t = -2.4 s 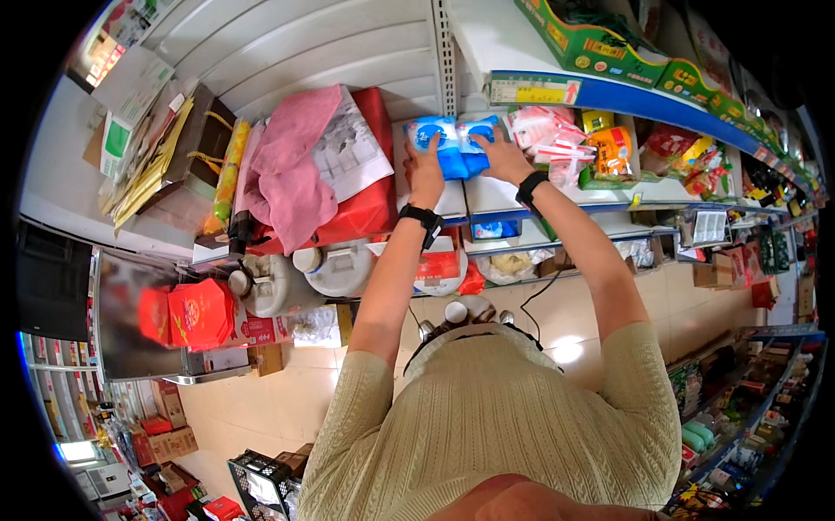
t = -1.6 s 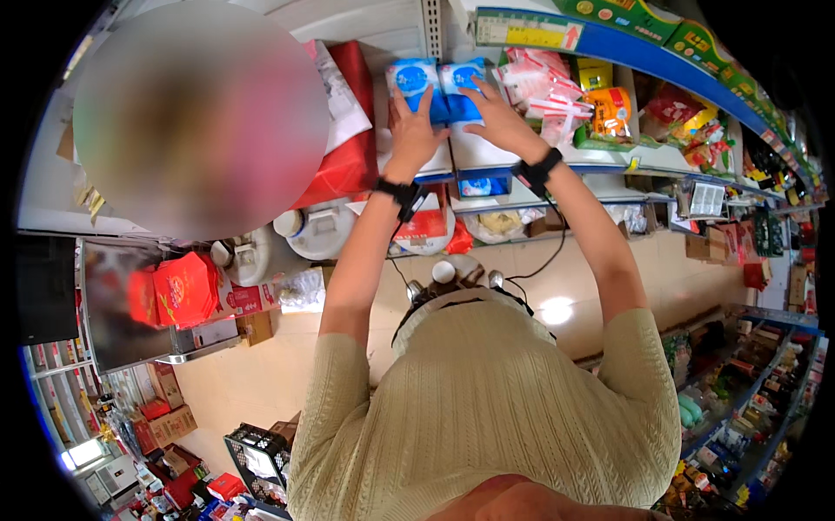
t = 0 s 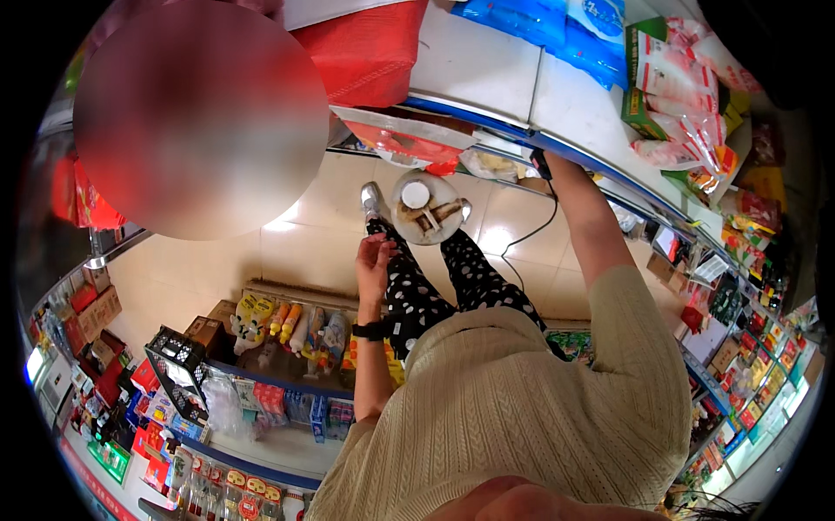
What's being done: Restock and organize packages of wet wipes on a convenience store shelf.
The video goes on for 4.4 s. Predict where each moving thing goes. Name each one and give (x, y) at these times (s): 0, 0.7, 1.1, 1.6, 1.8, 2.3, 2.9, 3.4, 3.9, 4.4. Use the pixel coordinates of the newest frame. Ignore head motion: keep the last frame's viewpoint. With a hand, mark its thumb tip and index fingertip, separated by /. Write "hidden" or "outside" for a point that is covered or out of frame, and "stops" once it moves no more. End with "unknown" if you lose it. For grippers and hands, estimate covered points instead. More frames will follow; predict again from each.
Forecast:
blue and white packet: hidden (522, 228) (484, 207) (479, 198) (472, 189) (456, 202) (530, 194) (547, 238) (548, 253) (528, 215)
left hand: (386, 243)/(385, 235) (438, 221)/(439, 214) (460, 207)/(449, 159) (465, 220)/(459, 171) (440, 203)/(438, 162) (417, 212)/(423, 191) (503, 256)/(502, 209) (544, 283)/(541, 236) (553, 271)/(548, 252) (544, 228)/(538, 221)
right hand: (533, 108)/(537, 108) (538, 218)/(540, 215) (529, 263)/(539, 250) (489, 223)/(505, 175) (469, 217)/(490, 166) (454, 224)/(471, 189) (585, 207)/(566, 185) (564, 265)/(572, 226) (586, 271)/(575, 245) (541, 269)/(533, 239)

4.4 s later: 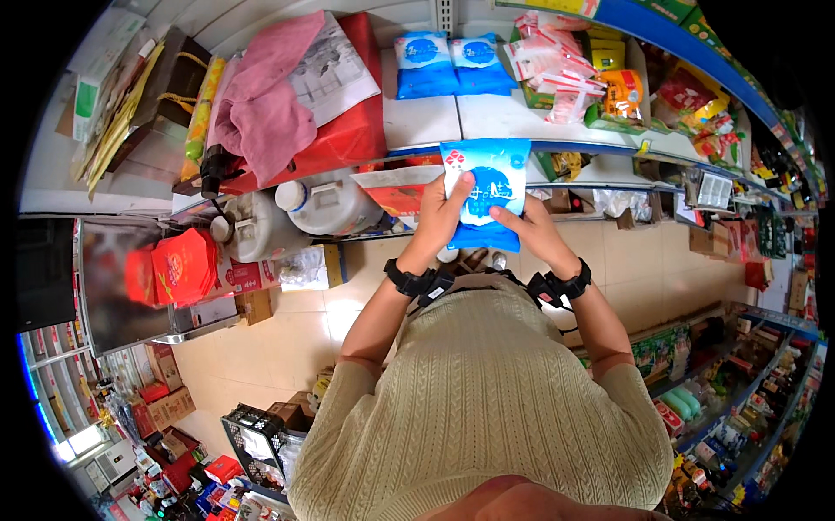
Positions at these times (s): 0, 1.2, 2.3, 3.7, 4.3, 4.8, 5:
blue and white packet: (484, 193) (458, 167) (450, 199) (428, 103) (428, 97) (426, 105) (426, 105)
left hand: (473, 179)/(478, 184) (462, 183)/(463, 177) (455, 211)/(452, 192) (428, 132)/(403, 89) (455, 134)/(440, 98) (436, 208)/(439, 209) (426, 220)/(434, 224)
right hand: (494, 212)/(487, 201) (471, 196)/(466, 193) (466, 208)/(463, 199) (444, 111)/(457, 76) (448, 118)/(457, 89) (499, 231)/(486, 209) (506, 214)/(505, 206)

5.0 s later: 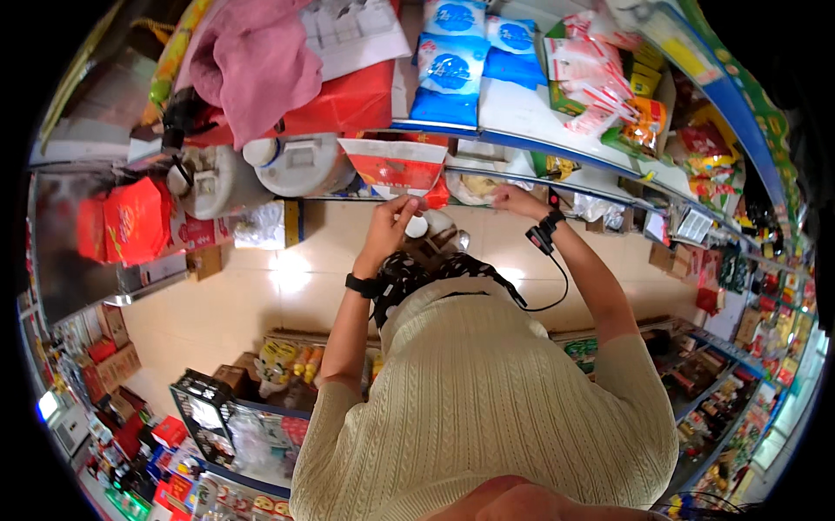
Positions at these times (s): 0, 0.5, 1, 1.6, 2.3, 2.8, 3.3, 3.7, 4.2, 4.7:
blue and white packet: hidden hidden hidden hidden (441, 201) (417, 184) (408, 186) (286, 220) (258, 240) (239, 245)
pink cloth: (254, 59) (254, 59) (254, 59) (254, 59) (254, 59) (254, 59) (254, 59) (254, 59) (233, 23) (287, 253)
left hand: (414, 202)/(421, 207) (402, 236)/(410, 236) (407, 227)/(413, 228) (407, 237)/(410, 235) (433, 178)/(439, 170) (400, 150)/(409, 147) (384, 161)/(386, 149) (276, 196)/(297, 168) (237, 209)/(258, 179) (291, 224)/(302, 190)
right hand: (491, 204)/(489, 195) (486, 130)/(491, 124) (485, 135)/(491, 127) (500, 138)/(507, 129) (456, 208)/(440, 200) (424, 213)/(422, 187) (417, 172)/(409, 175) (286, 127)/(268, 70) (273, 45)/(243, 11) (342, 294)/(306, 281)

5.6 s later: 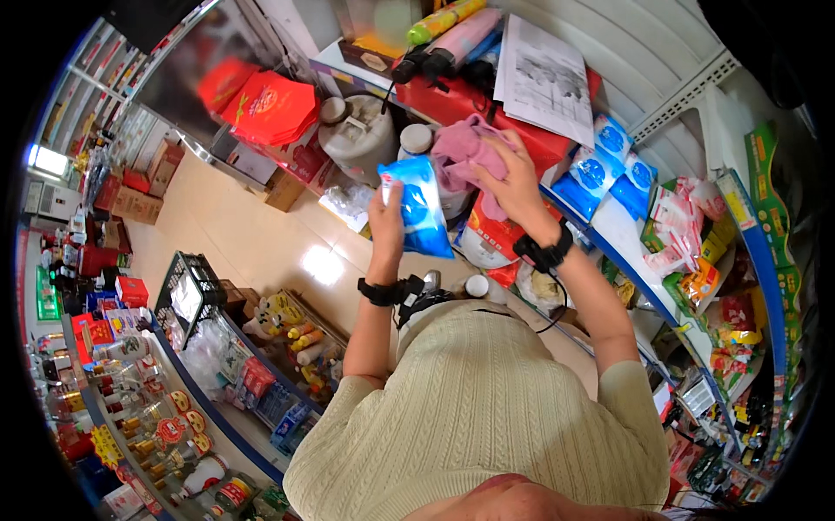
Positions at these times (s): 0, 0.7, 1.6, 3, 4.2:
blue and white packet: (416, 207) (438, 223) (522, 225) (552, 250) (563, 263)
pink cloth: (472, 159) (525, 49) (508, 49) stops
left hand: (400, 186)/(405, 188) (421, 200)/(426, 185) (495, 181)/(508, 182) (548, 260)/(550, 250) (564, 246)/(562, 252)
right hand: (472, 172)/(475, 140) (541, 60)/(552, 25) (544, 216)/(532, 205) (555, 260)/(551, 240) (584, 249)/(576, 241)

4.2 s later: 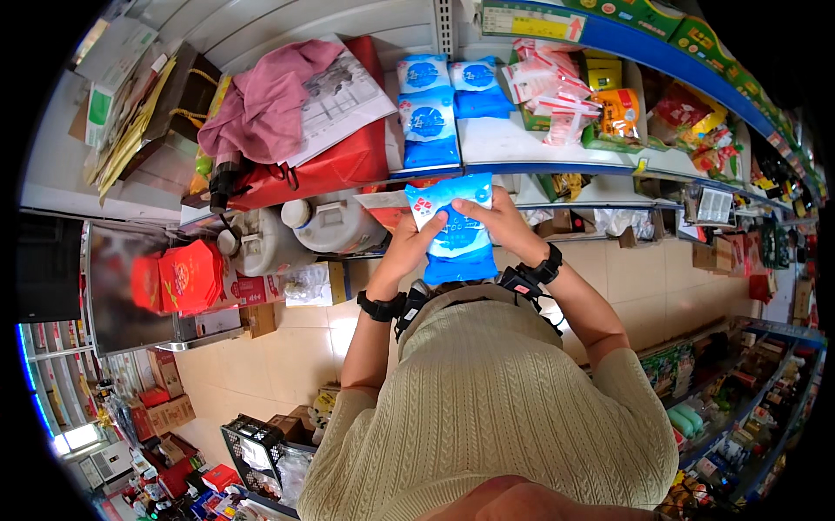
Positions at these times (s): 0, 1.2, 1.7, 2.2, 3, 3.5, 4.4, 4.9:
blue and white packet: (454, 228) (452, 228) (436, 218) (443, 227) (433, 219) (427, 193) (441, 204) (445, 205)
left hand: (442, 214)/(450, 216) (433, 204)/(440, 217) (401, 190)/(423, 193) (413, 188)/(431, 194) (397, 187)/(416, 188) (431, 200)/(431, 191) (444, 215)/(448, 214) (433, 203)/(444, 211)
right hand: (456, 204)/(450, 199) (452, 207)/(454, 204) (461, 203)/(455, 203) (450, 225)/(444, 211) (446, 208)/(443, 198) (449, 216)/(448, 204) (463, 215)/(460, 188) (459, 229)/(457, 194)

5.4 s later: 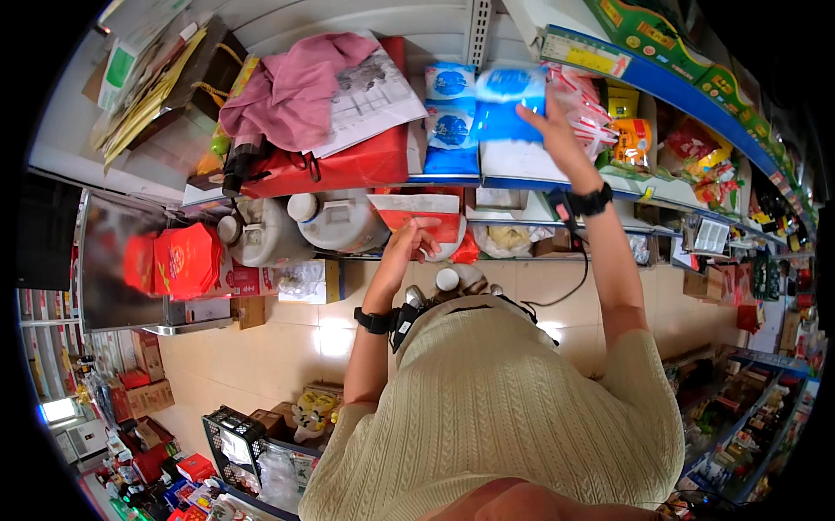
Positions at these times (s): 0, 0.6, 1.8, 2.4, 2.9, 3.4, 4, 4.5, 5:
blue and white packet: hidden hidden hidden hidden hidden (486, 271) (442, 270) (452, 271) (454, 279)
left hand: (412, 219)/(438, 226) (424, 242)/(438, 250) (433, 266)/(447, 264) (448, 307)/(462, 305) (428, 297)/(440, 295) (467, 276)/(463, 259) (445, 275)/(429, 243) (441, 264)/(433, 245) (444, 260)/(440, 248)
right hand: (516, 109)/(519, 89) (512, 116)/(523, 89) (515, 213)/(517, 206) (512, 171)/(515, 165) (527, 170)/(530, 164) (511, 251)/(511, 252) (445, 277)/(445, 242) (452, 248)/(447, 247) (461, 237)/(472, 258)

